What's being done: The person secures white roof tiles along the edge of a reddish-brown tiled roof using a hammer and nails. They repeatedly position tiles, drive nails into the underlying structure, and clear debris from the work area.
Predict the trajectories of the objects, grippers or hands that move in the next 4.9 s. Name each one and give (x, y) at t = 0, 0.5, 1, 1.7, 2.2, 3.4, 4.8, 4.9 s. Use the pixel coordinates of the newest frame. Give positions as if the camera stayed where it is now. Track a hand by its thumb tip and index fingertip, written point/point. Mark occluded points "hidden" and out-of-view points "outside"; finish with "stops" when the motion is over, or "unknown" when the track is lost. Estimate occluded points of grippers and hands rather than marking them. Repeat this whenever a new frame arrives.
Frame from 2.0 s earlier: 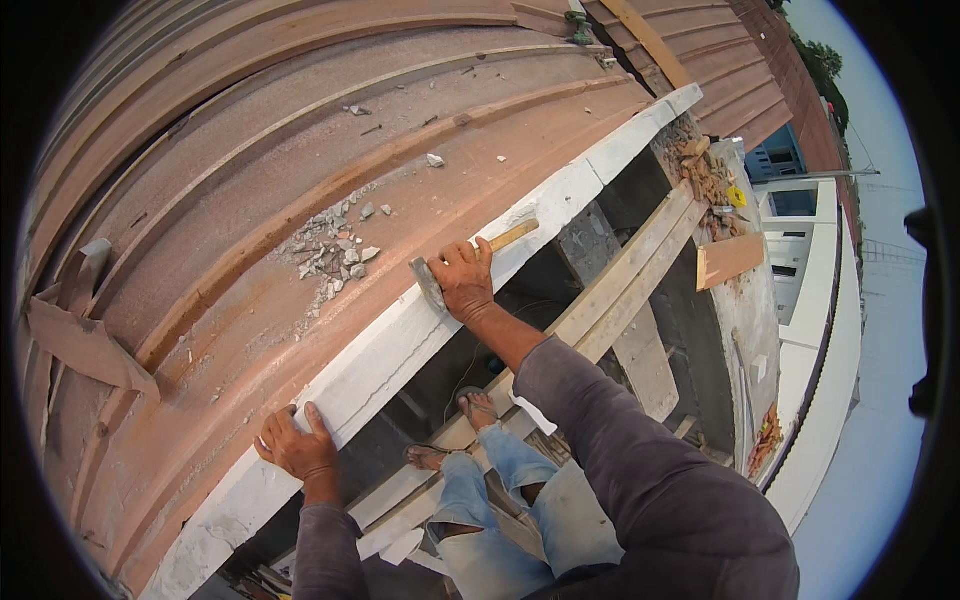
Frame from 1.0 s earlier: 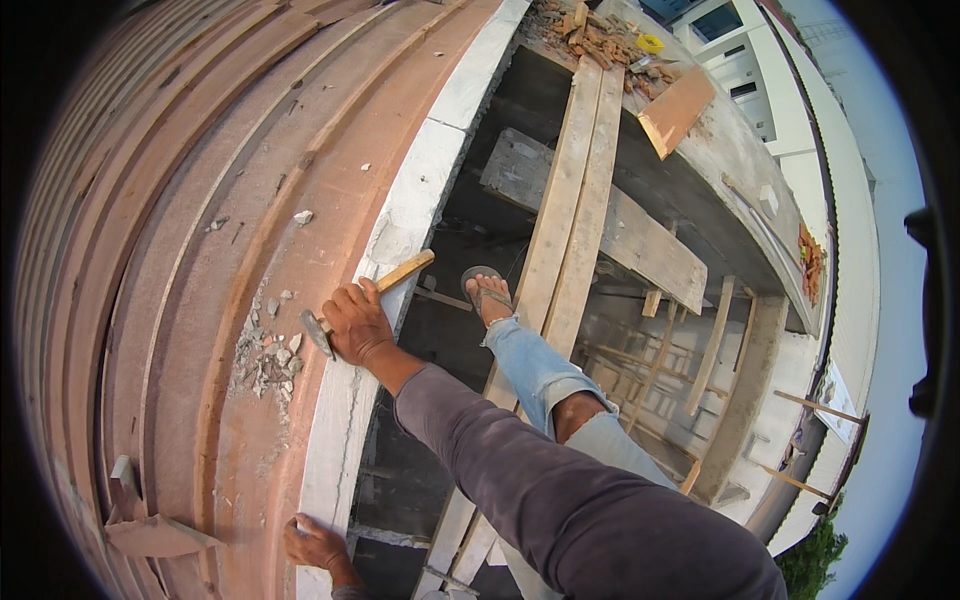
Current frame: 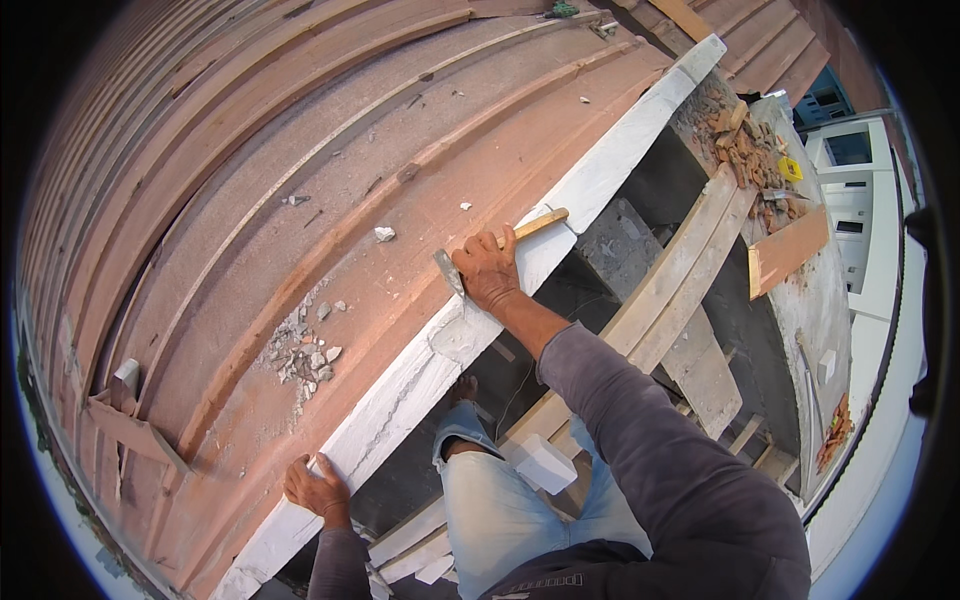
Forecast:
wooden-handled hammer: (498, 243) (511, 247) stops
left hand: (321, 458)/(308, 460) (334, 462)/(318, 465) (336, 465)/(322, 468) (455, 294)/(450, 272) (486, 264)/(482, 238) (456, 288)/(444, 266) (410, 334)/(370, 354) (411, 332)/(370, 354)
right hand: (459, 267)/(459, 267) (476, 264)/(480, 255) (482, 270)/(486, 258) (479, 278)/(484, 269) (475, 276)/(484, 269) (481, 280)/(486, 271) (487, 270)/(493, 264) (488, 271)/(495, 264)

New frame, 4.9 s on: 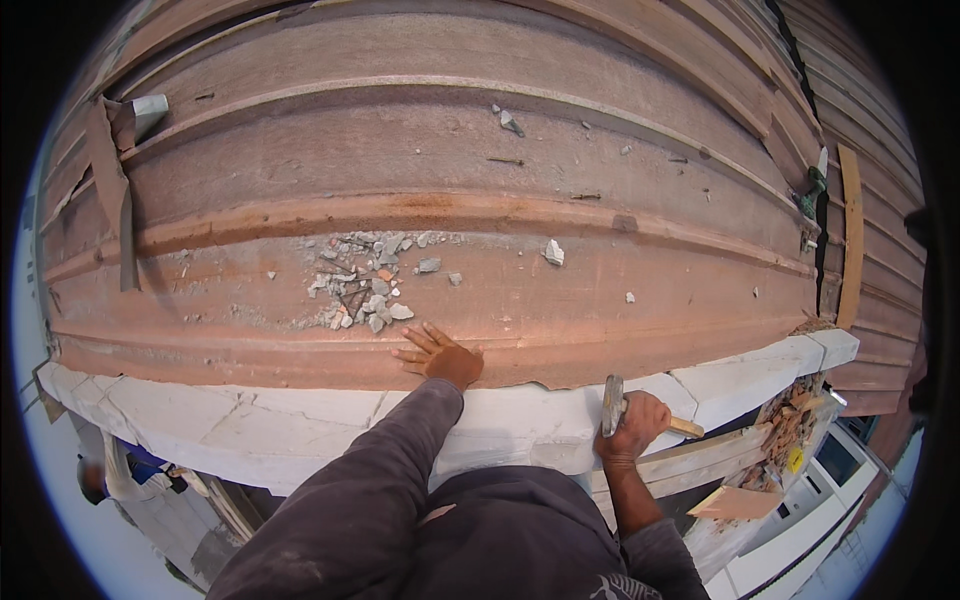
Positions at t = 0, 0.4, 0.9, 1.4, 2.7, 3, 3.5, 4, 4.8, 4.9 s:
wooden-handled hammer: (646, 415) (647, 417) (645, 416) (641, 396) (583, 358) (578, 361) stops
left hand: (480, 346)/(422, 325) (502, 336)/(441, 326) (504, 338)/(453, 321) (515, 342)/(457, 320) (345, 302)/(333, 300) (346, 304)/(333, 305) (343, 301)/(326, 308) (341, 300)/(331, 302) (491, 372)/(489, 356) (487, 369)/(486, 353)
right hand: (615, 404)/(625, 404) (613, 404)/(623, 404) (609, 405)/(619, 404) (605, 381)/(611, 377) (579, 365)/(578, 341) (578, 367)/(578, 343) stops

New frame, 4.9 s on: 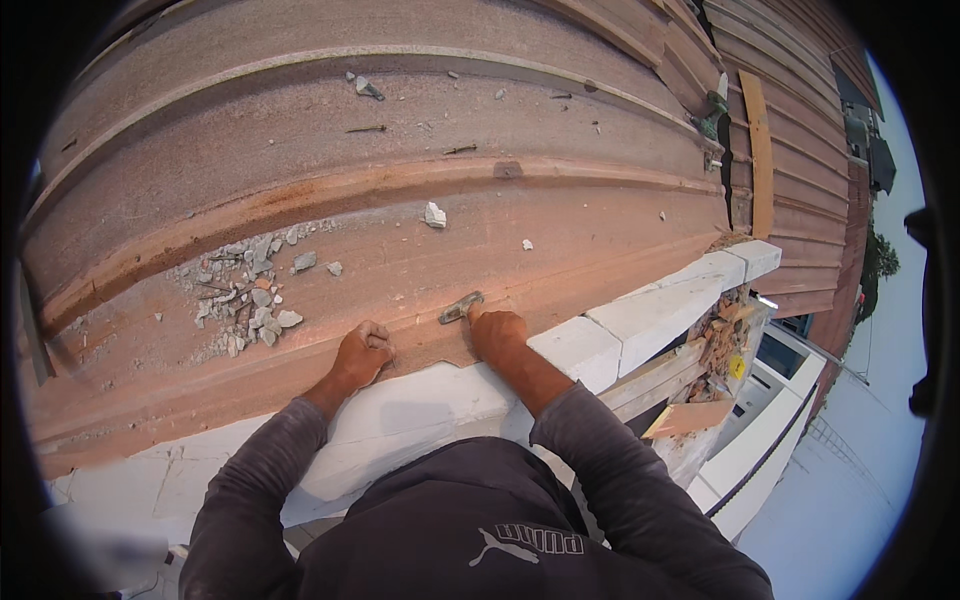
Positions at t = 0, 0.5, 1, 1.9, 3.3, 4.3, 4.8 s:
wooden-handled hammer: (483, 325) (481, 325) (488, 323) (477, 306) (407, 305) (406, 313) (411, 313)
dark metal nail: (379, 337) (384, 340) (387, 338) (391, 342) (384, 353) (393, 359) (393, 359)
left hand: (393, 353)/(388, 336) (388, 347)/(385, 344) (395, 350)/(388, 346) (400, 356)/(392, 352) (396, 362)/(392, 359) (360, 352)/(346, 332) (361, 349)/(347, 332)
right hand: (482, 335)/(480, 305) (481, 335)/(479, 310) (489, 331)/(483, 307) (478, 321)/(475, 305) (439, 322)/(433, 308) (439, 332)/(435, 318) (442, 339)/(436, 328)

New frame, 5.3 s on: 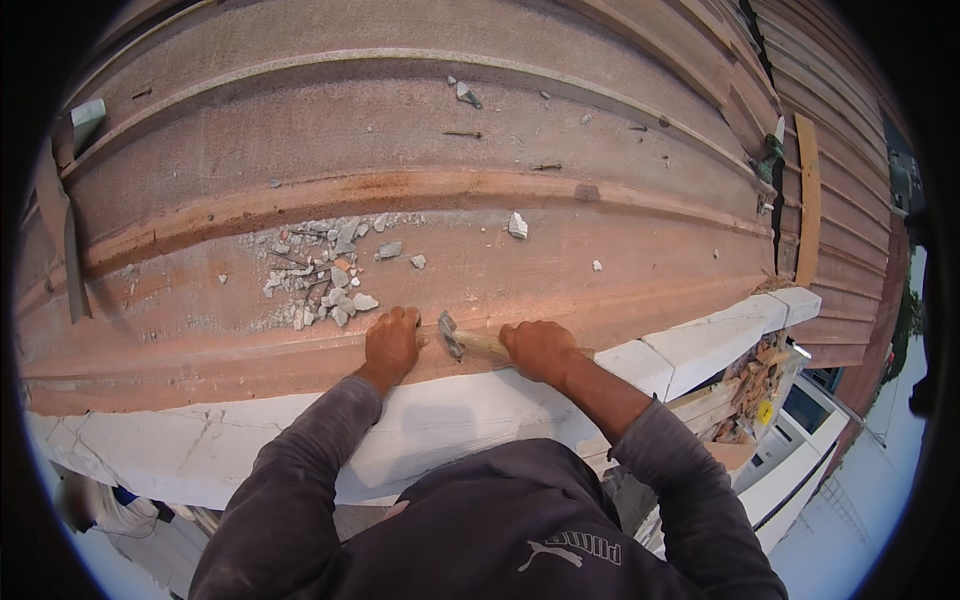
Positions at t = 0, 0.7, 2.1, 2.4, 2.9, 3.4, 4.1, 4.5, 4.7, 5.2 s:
wooden-handled hammer: (499, 348) (500, 356) (650, 349) (647, 345) (641, 341) (661, 330) (713, 322) (708, 325) (707, 324) (736, 326)
left hand: (426, 343)/(416, 326) (440, 321)/(450, 290) (526, 324)/(534, 301) (570, 308)/(580, 287) (591, 292)/(600, 275) (583, 310)/(576, 286) (601, 384)/(603, 350) (598, 389)/(601, 353) (584, 383)/(581, 341) (661, 264)/(663, 237)
right hand: (518, 351)/(517, 340) (518, 354)/(515, 347) (641, 353)/(647, 357) (639, 352)/(645, 356) (636, 352)/(642, 352) (661, 335)/(665, 337) (708, 327)/(710, 329) (701, 329)/(706, 332) (698, 329)/(705, 333) (730, 331)/(738, 335)

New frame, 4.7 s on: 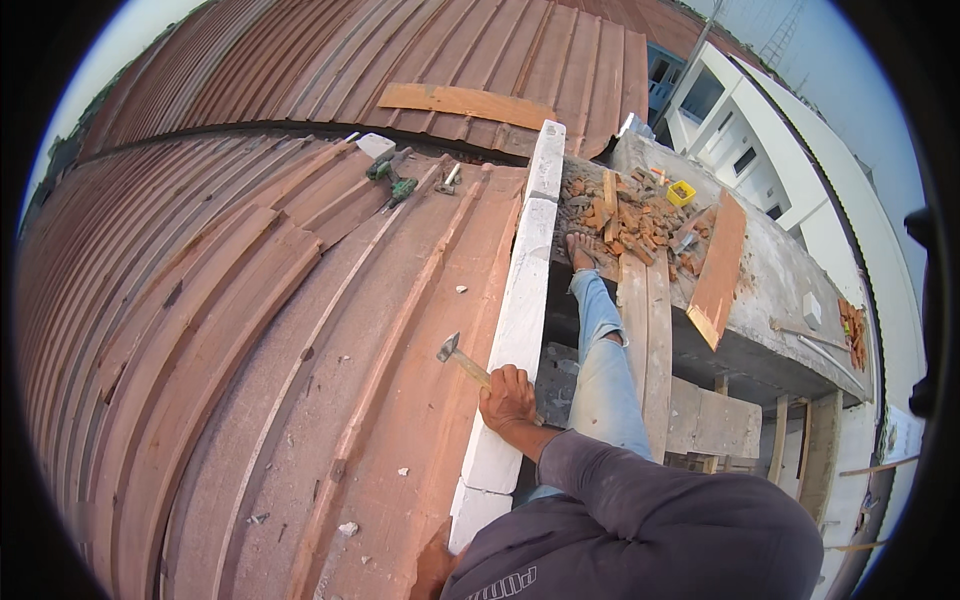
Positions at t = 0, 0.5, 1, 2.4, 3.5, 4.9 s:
wooden-handled hammer: (483, 378) (505, 323) (515, 336) (509, 342) (509, 333) (504, 313)
left hand: (474, 543)/(449, 522) (441, 383)/(417, 372) (451, 362)/(429, 351) (491, 357)/(460, 343) (454, 392)/(433, 388) (461, 481)/(438, 475)
right hand: (485, 392)/(493, 381) (507, 336)/(516, 323) (511, 345)/(518, 330) (510, 347)/(518, 337) (511, 341)/(519, 332) (508, 327)/(518, 320)

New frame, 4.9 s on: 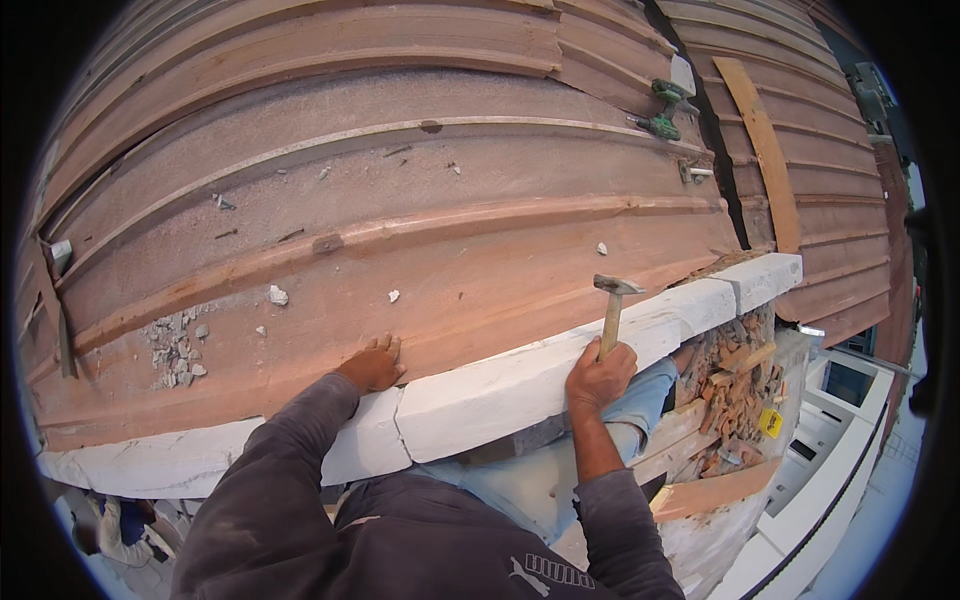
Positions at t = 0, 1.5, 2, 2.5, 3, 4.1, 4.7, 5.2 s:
wooden-handled hammer: (610, 330) (620, 316) (489, 354) (280, 395) (298, 402) (343, 401) (302, 383) (269, 382)
left hand: (402, 370)/(394, 340) (133, 481)/(159, 451) unknown
right hand: (598, 342)/(611, 350) (603, 330)/(620, 337) (482, 381)/(501, 376) (277, 403)/(275, 385) (293, 412)/(293, 393) (345, 422)/(341, 382) (307, 401)/(297, 364) (274, 392)/(259, 359)

